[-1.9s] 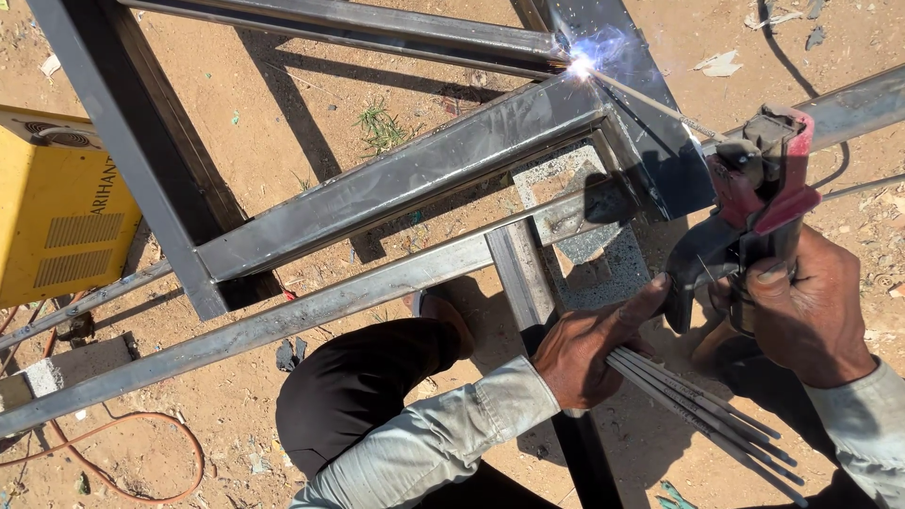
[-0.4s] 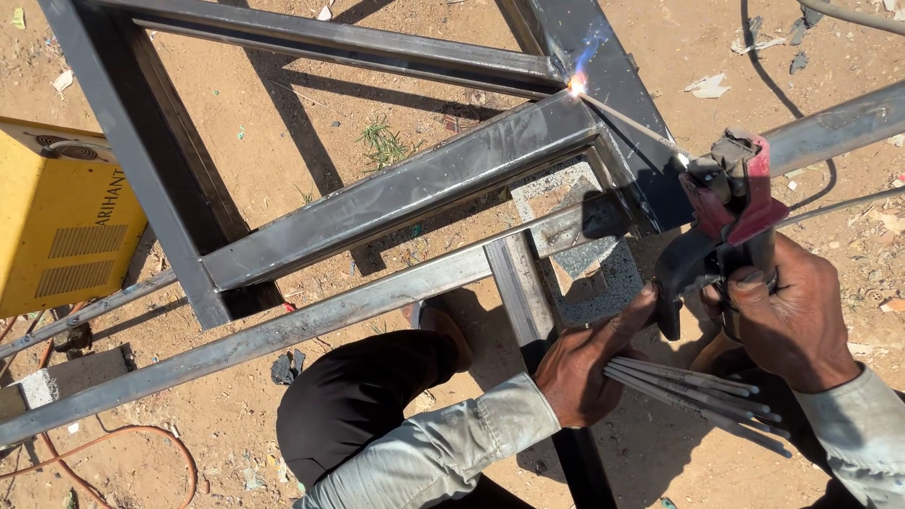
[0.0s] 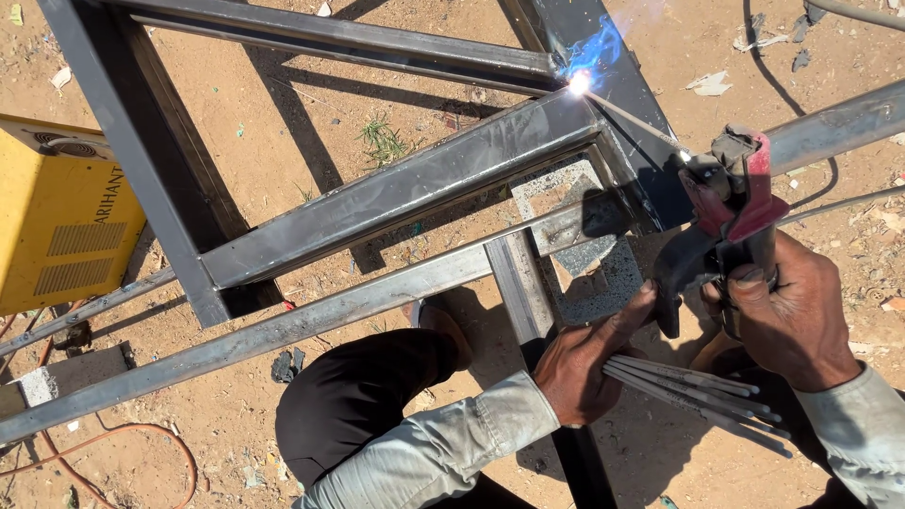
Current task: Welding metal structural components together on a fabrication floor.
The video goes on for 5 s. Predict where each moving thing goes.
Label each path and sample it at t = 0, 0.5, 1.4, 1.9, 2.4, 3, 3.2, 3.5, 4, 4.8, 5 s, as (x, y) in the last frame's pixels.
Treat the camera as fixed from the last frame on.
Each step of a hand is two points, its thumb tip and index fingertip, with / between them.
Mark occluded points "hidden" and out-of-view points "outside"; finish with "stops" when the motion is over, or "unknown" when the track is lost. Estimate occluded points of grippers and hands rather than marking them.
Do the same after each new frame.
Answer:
red and black electrode holder with welding rod: (741, 211) (738, 211) (734, 208) (730, 207) (730, 205) (728, 203) stops
right hand: (729, 268)/(717, 258) (728, 267)/(715, 257) (723, 265)/(717, 265) (720, 262)/(713, 261) (715, 258)/(714, 259) (714, 257)/(715, 253) (712, 256)/(711, 251) (709, 255)/(712, 252) (703, 259)/(709, 254) stops

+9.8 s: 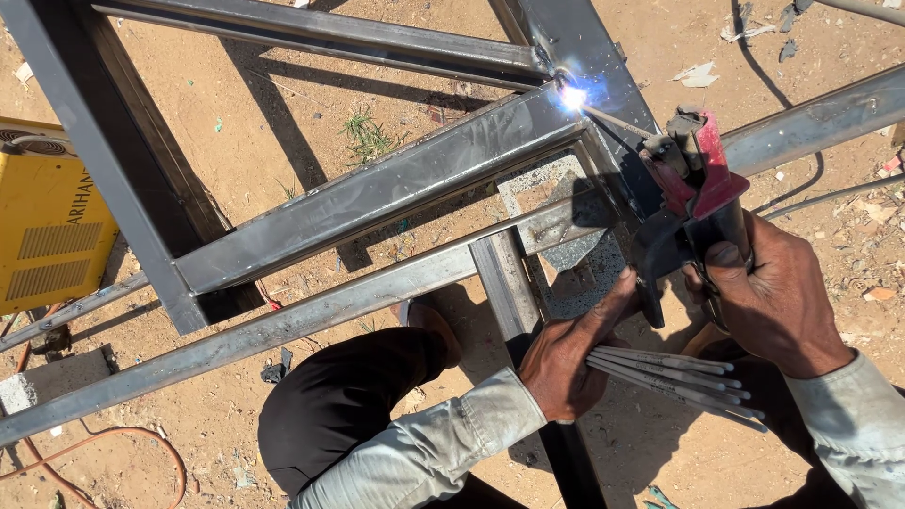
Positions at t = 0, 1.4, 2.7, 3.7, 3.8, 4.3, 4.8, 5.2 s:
bundle of grey welding rods: (652, 372) (653, 369) (657, 362) (658, 358) (657, 358) (659, 355) stops
right hand: (700, 246)/(705, 256) (702, 245)/(702, 260) (698, 238)/(698, 254) (694, 237)/(696, 257) (692, 237)/(694, 254) (694, 235)/(691, 249) (697, 237)/(692, 248) (699, 239)/(691, 236)

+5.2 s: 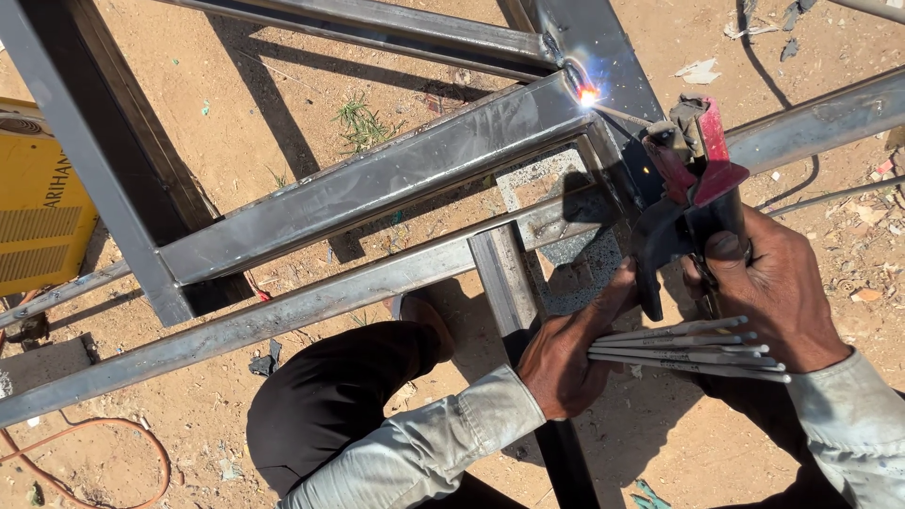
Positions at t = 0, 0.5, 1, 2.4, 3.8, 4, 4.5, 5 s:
bundle of grey welding rods: (660, 349) (663, 346) (666, 344) (667, 340) stops

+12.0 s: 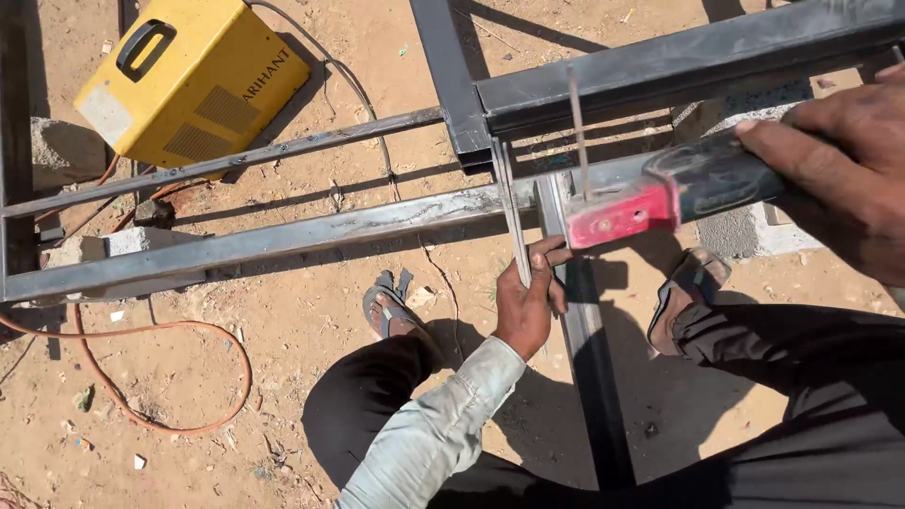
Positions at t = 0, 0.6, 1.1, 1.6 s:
red and black electrode holder with welding rod: hidden (727, 174) (613, 162) (709, 154)
bundle of grey welding rods: (515, 229) (502, 244) (494, 226) (430, 234)
left hand: (541, 258)/(561, 244) (527, 238)/(558, 234) (517, 216)/(544, 214) (454, 233)/(460, 234)

